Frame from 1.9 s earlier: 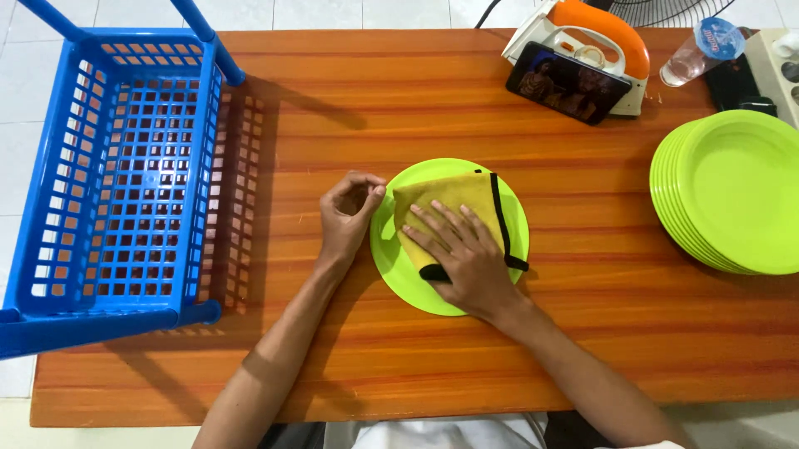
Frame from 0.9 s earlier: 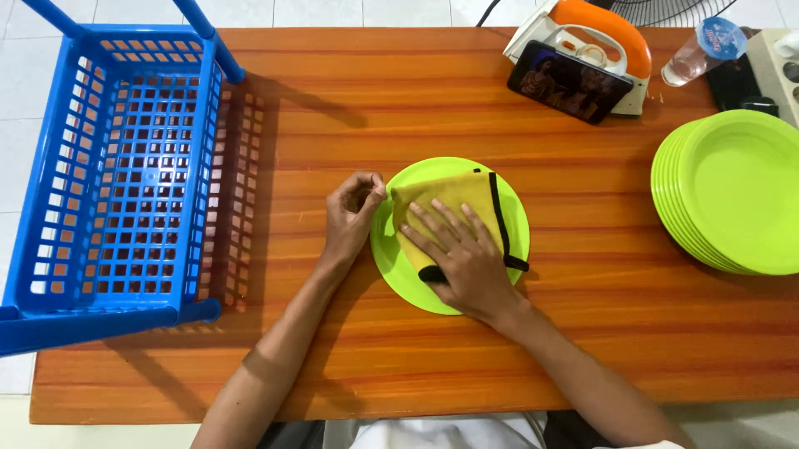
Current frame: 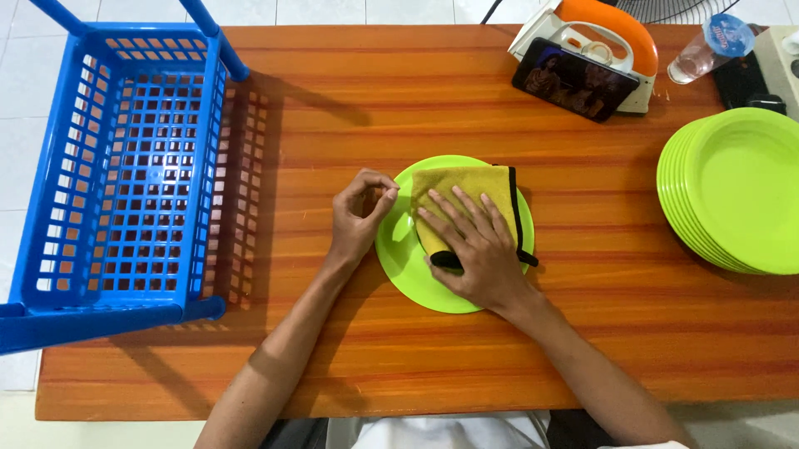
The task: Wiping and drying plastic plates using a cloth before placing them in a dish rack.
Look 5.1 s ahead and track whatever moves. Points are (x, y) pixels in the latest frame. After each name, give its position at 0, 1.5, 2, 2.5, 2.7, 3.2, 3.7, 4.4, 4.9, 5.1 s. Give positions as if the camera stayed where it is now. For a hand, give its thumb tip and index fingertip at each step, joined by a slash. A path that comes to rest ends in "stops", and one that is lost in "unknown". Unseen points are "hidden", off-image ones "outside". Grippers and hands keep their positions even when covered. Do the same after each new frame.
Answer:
left hand: (394, 192)/(395, 190) (475, 327)/(483, 309) (479, 327)/(479, 318) (475, 321)/(472, 312) (477, 321)/(471, 313) (475, 318)/(467, 308) (477, 313)/(465, 298) (481, 316)/(503, 309) (487, 326)/(505, 307) (488, 323)/(499, 312)
right hand: (424, 262)/(420, 212) (478, 332)/(484, 324) (470, 326)/(485, 331) (480, 319)/(500, 303) (481, 317)/(496, 302) (476, 311)/(487, 303) (476, 311)/(485, 300) (484, 322)/(491, 301) (490, 328)/(492, 307) (498, 317)/(491, 305)

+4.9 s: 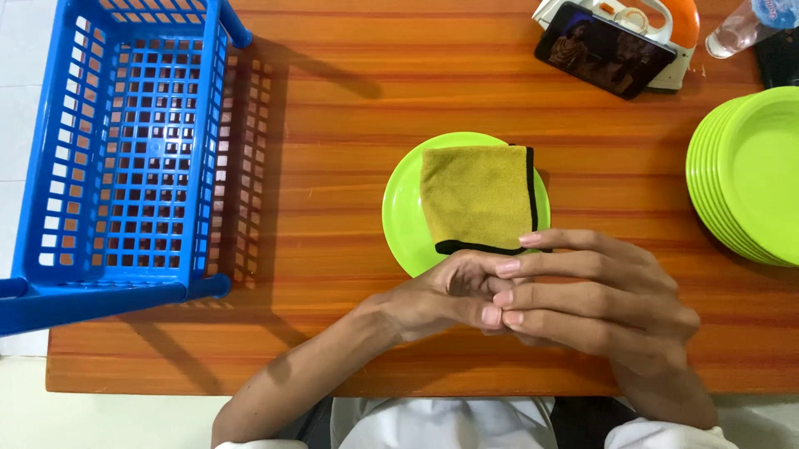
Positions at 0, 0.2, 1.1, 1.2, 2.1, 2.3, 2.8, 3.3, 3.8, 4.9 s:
yellow cloth with black trim: (479, 197) (479, 197) (479, 197) (479, 197) (495, 183) (456, 231) (456, 214) (454, 208) (463, 207) (442, 220)
left hand: (501, 319)/(521, 298) (503, 316)/(514, 303) (496, 300)/(520, 280) (495, 302)/(519, 280) (391, 153)/(384, 153) (385, 147)/(377, 145) (390, 148)/(390, 149) stops
right hand: (509, 328)/(513, 305) (518, 316)/(512, 303) (507, 310)/(506, 293) (506, 306)/(506, 292) (441, 218)/(457, 153) (420, 297)/(405, 238) (421, 267)/(412, 204) (437, 262)/(406, 212) (432, 270)/(411, 222) (452, 269)/(418, 247)

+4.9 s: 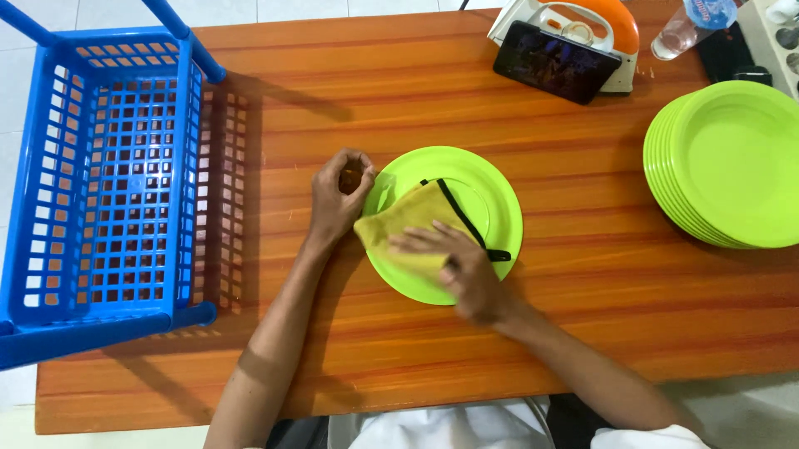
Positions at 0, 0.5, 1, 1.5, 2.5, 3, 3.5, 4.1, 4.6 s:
yellow cloth with black trim: (421, 229) (536, 164) (466, 201) (456, 225) (459, 208) (530, 221) (484, 283) (436, 224) (449, 223)
left hand: (372, 169)/(367, 168) (373, 167)/(369, 164) (376, 169)/(372, 164) (386, 179)/(389, 169) (386, 180)/(389, 168) (391, 181)/(384, 179) (380, 177)/(374, 173) (379, 182)/(372, 172) (386, 183)/(376, 176)
right hand: (433, 275)/(400, 258) (568, 181)/(551, 164) (436, 245)/(423, 191) (443, 274)/(420, 230) (434, 239)/(424, 193) (499, 242)/(503, 199) (463, 331)/(454, 284) (426, 267)/(394, 234) (431, 272)/(404, 226)

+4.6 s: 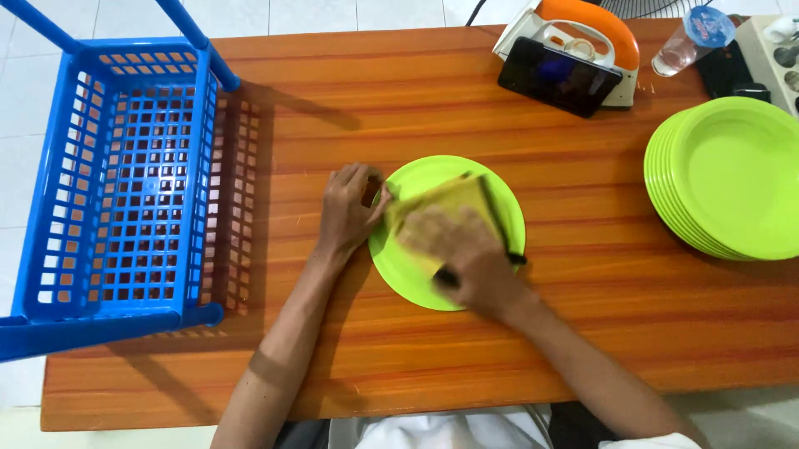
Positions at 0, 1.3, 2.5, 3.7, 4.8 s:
yellow cloth with black trim: (449, 228) (483, 206) (440, 237) (437, 236) (442, 230)
right hand: (430, 277)/(405, 231) (456, 232)/(449, 188) (415, 284)/(394, 233) (414, 287)/(388, 241) (418, 275)/(400, 230)

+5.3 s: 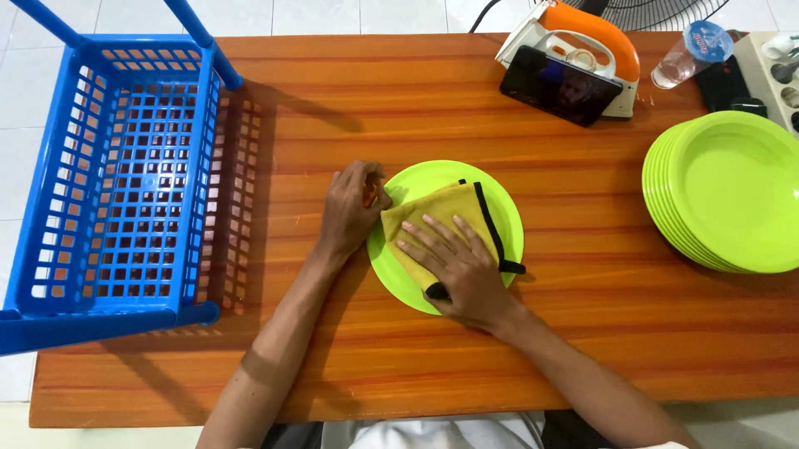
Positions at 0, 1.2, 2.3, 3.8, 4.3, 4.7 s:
yellow cloth with black trim: (442, 237) (461, 219) (468, 211) (466, 213) (459, 220) (445, 239)
left hand: (383, 189)/(378, 174) (384, 188)/(381, 172) (388, 190)/(381, 178) (388, 191)/(384, 187) stops
right hand: (417, 284)/(403, 236) (436, 267)/(417, 220) (445, 252)/(430, 211) (442, 254)/(427, 211) (435, 266)/(420, 221) (421, 288)/(402, 240)

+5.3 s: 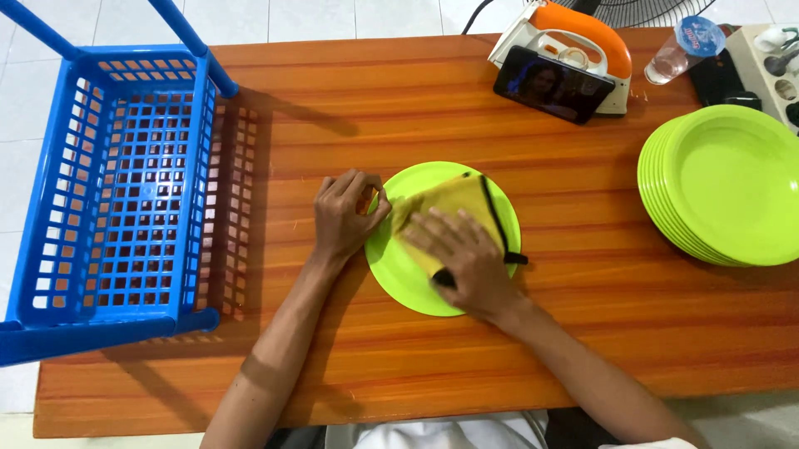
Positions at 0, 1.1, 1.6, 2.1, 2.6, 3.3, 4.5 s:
yellow cloth with black trim: (451, 227) (461, 217) (459, 219) (445, 231) (448, 232) (475, 210) (463, 219)
right hand: (424, 277)/(405, 229) (434, 261)/(420, 215) (432, 266)/(417, 219) (423, 285)/(399, 237) (421, 281)/(402, 233) (445, 246)/(435, 204) (434, 263)/(422, 214)

